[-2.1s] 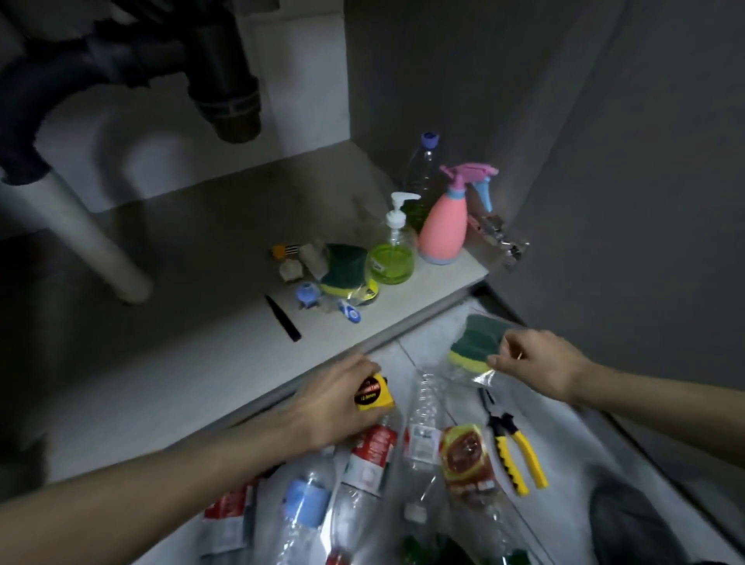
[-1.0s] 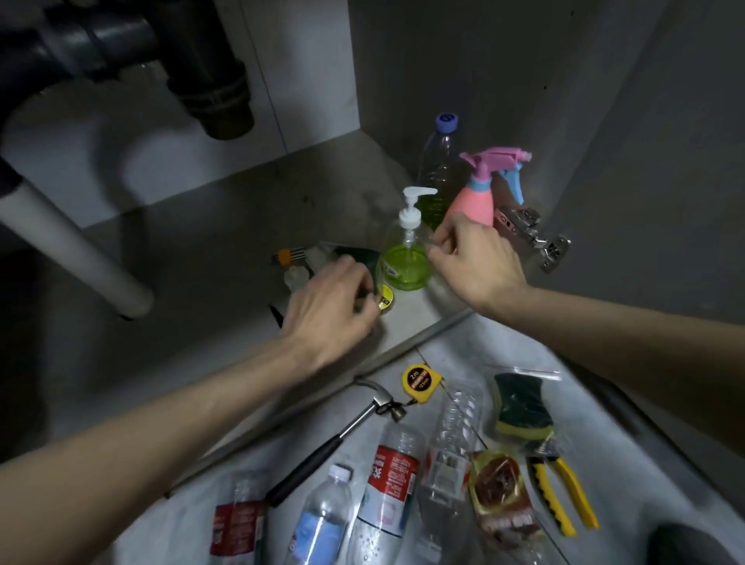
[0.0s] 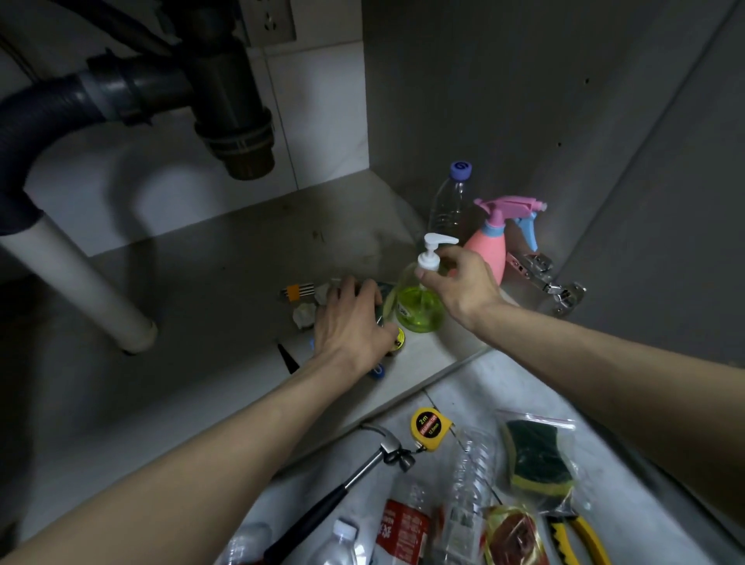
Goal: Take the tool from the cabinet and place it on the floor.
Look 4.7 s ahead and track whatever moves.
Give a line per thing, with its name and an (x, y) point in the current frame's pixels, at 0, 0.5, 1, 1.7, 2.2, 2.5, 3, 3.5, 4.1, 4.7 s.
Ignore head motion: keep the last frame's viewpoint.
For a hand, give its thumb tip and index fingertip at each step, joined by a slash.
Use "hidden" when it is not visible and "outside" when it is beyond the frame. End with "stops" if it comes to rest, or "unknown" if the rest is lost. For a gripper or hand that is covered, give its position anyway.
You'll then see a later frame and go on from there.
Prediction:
green and yellow sponge in plastic wrap: (381, 308) (388, 334) (406, 383) (262, 538) outside outside outside stops
pump bottle of green soap: (420, 297) (455, 360) (492, 394) (460, 420) stops
small blue plastic fitting: (324, 345) (324, 345) (324, 345) (324, 345) (324, 345) (324, 345) (321, 350) (371, 407) (383, 483) (384, 504)
black tweezers: (287, 358) (287, 358) (287, 358) (287, 358) (287, 358) (287, 358) (287, 358) (297, 356) (326, 498) (324, 474)
left hand: (390, 323)/(376, 305) (381, 364)/(378, 332) (387, 424)/(398, 386) outside/(255, 536) outside outside (193, 527)/(207, 519) (321, 360)/(291, 360) (321, 521)/(313, 523) (294, 528)/(306, 483)
right hand: (416, 267)/(424, 259) (465, 320)/(489, 312) (483, 365)/(497, 354) (389, 357)/(376, 344) (346, 370)/(351, 340) (337, 369)/(336, 352) (332, 360)/(318, 339) (355, 417)/(374, 403) (375, 503)/(377, 475) (379, 511)/(381, 490)

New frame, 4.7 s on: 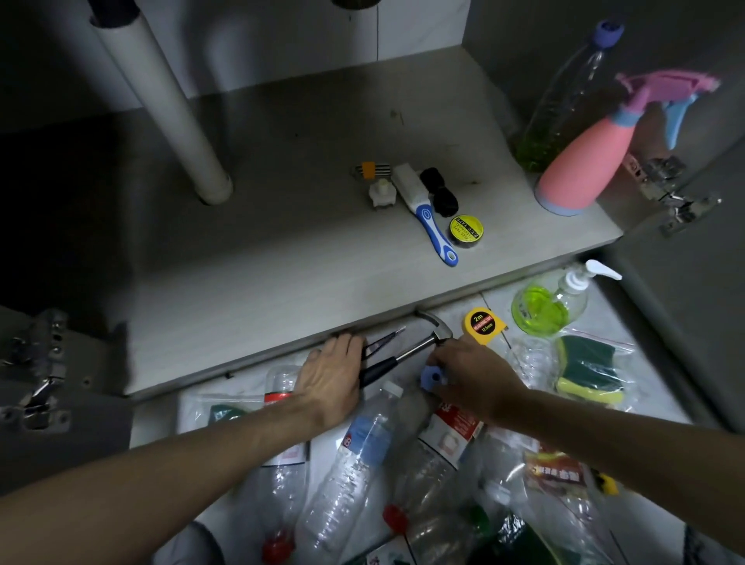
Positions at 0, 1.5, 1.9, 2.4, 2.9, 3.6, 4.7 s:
small white plastic fitting: (382, 193) (380, 215) (386, 217) (370, 373) (361, 391) (349, 415) (349, 415)
tape roll with yellow label: (466, 230) (469, 250) (489, 278) (487, 359) (481, 360) stops
blue and white brush: (424, 212) (424, 212) (424, 212) (424, 212) (424, 212) (426, 212) (380, 364)
bundled black cord: (439, 191) (439, 191) (439, 191) (439, 191) (439, 191) (468, 219) (470, 334)
left hand: (349, 380)/(361, 348) (387, 228)/(369, 209) (394, 223)/(388, 217) (380, 389)/(385, 364) (373, 400)/(367, 380) (441, 208)/(413, 201) (394, 378)/(374, 373)
right hand: (428, 381)/(431, 366) (457, 265)/(462, 228) (473, 288)/(486, 269) (486, 361)/(475, 339) (474, 260)/(471, 264) (486, 233)/(491, 233) (487, 350)/(502, 343)

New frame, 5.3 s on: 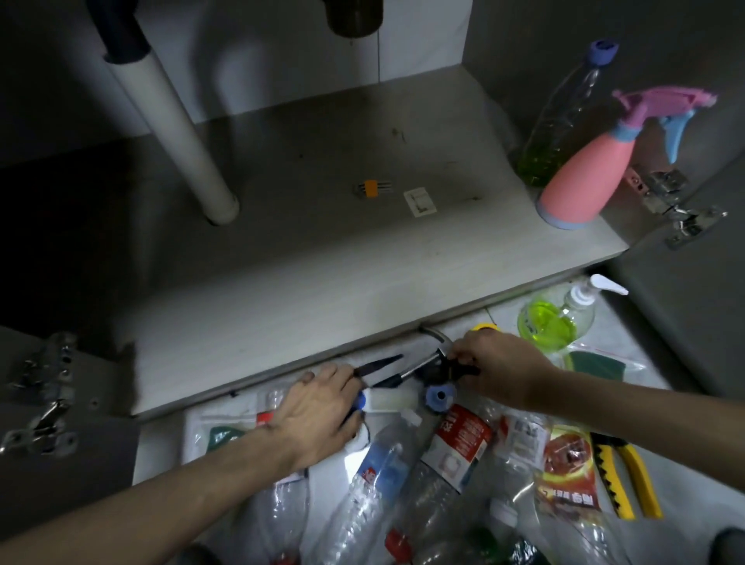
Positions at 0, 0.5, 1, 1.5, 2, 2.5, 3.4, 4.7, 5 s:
hex key set in orange holder: (371, 189) (371, 189) (371, 189) (391, 199) (451, 280) hidden hidden hidden hidden
pink spray bottle: (588, 175) (588, 175) (593, 169) (569, 171) (579, 228) (725, 507) outside hidden hidden
left hand: (366, 408)/(361, 390) (382, 242)/(382, 212) (401, 219)/(389, 199) (392, 198)/(385, 201) (460, 289)/(451, 287) outside outside (485, 220)/(478, 205) (456, 217)/(452, 210)
right hand: (458, 373)/(448, 359) (518, 224)/(512, 228) (561, 171)/(623, 150) (566, 145)/(604, 125) (607, 176)/(612, 189) outside outside (627, 82)/(627, 52) (589, 89)/(588, 70)

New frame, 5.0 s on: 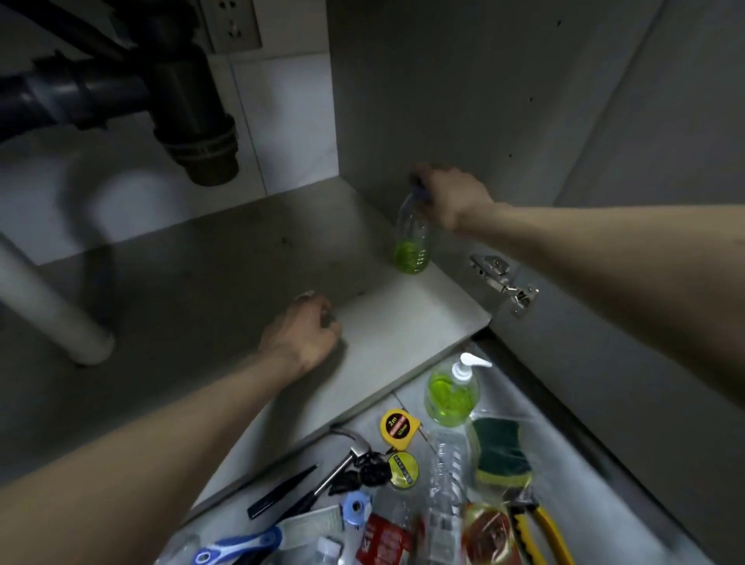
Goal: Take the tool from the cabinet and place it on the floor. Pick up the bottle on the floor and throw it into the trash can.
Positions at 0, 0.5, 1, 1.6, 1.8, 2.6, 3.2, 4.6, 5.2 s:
purple-capped bottle with green liquid: (412, 231) (348, 427) outside outside outside outside stops
empty bottle with blue label: (326, 553) (326, 553) (326, 553) (326, 553) (326, 553) (326, 553) outside outside hidden
empty bottle with red label and red cap: (388, 537) (388, 537) (388, 537) (388, 537) (388, 537) (388, 537) outside (478, 459) hidden
left hand: (334, 321)/(330, 315) (384, 489)/(357, 378) outside outside outside outside outside outside unknown
right hand: (417, 206)/(415, 191) (359, 390)/(354, 345) outside outside outside outside outside/(366, 559) outside/(571, 503) unknown

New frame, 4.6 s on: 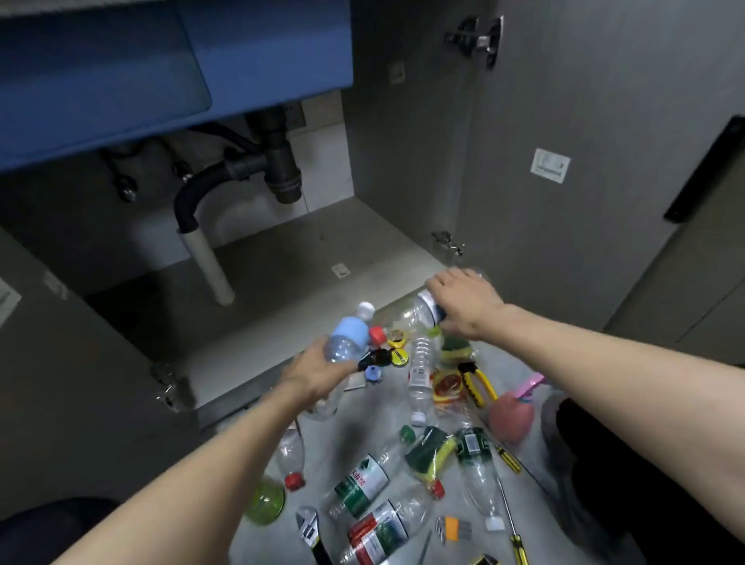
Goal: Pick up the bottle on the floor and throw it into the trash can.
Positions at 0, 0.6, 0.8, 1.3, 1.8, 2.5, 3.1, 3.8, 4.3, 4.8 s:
empty bottle with blue label: (342, 355) (507, 199) (682, 264) outside outside stops
empty bottle with red label and red cap: (421, 311) (638, 215) outside outside outside stops
empty bottle with red label and red cap: (290, 452) (290, 452) (290, 452) (290, 452) (290, 452) (290, 452) (290, 452) (283, 426) (291, 426) (318, 373)
ribbed clear bottle with white cap: (420, 377) (420, 377) (420, 377) (420, 377) (420, 377) (420, 377) (420, 377) (413, 368) (418, 367) (428, 348)
left hand: (361, 362)/(348, 357) (556, 201)/(505, 202) outside/(692, 256) outside outside (398, 280)/(386, 297) (317, 427)/(304, 418) (301, 436)/(266, 420) (303, 415)/(277, 425) (327, 362)/(309, 372)
right hand: (441, 316)/(436, 292) (662, 212)/(675, 238) outside outside outside (492, 251)/(492, 263) (407, 385)/(417, 383) (399, 388)/(423, 366) (410, 391)/(437, 368) (441, 328)/(447, 315)

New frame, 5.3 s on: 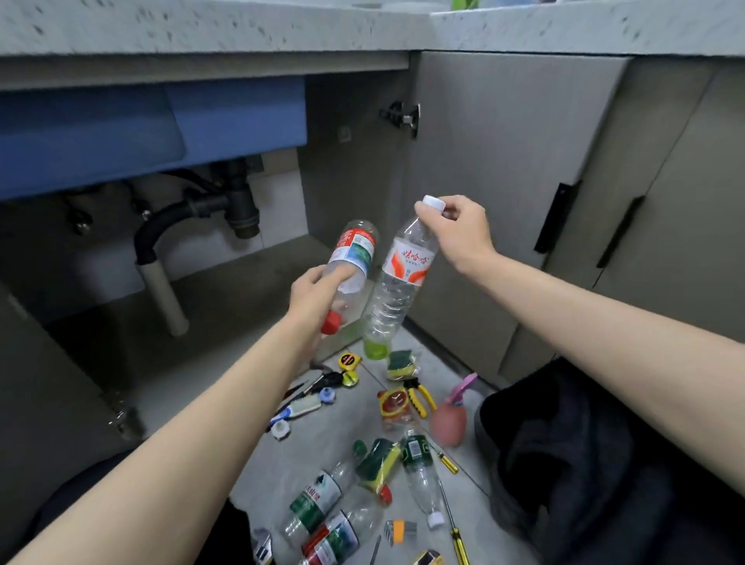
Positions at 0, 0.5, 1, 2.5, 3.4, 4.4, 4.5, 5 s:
empty bottle with red label and red cap: (347, 270) (544, 246) (732, 465) hidden hidden hidden hidden (715, 545)
ribbed clear bottle with white cap: (402, 274) (641, 309) outside hidden hidden hidden hidden outside
empty bottle with green label and green cap: (320, 495) (320, 495) (320, 495) (320, 495) (328, 491) (316, 293) (316, 287) (409, 198)
empty bottle with red label and red cap: (341, 534) (341, 534) (341, 534) (341, 534) outside (382, 319) (396, 279) (547, 251)
left hand: (355, 267)/(345, 270) (535, 244)/(526, 225) (719, 486)/(701, 430) (315, 443)/(309, 443) (337, 537)/(310, 510) (323, 314)/(333, 319) (348, 300)/(352, 295) (450, 243)/(442, 224)
right hand: (417, 205)/(428, 208) (666, 239)/(669, 212) outside (359, 414)/(363, 417) (383, 549)/(370, 522) (397, 279)/(411, 296) (417, 238)/(431, 255) (573, 156)/(565, 158)

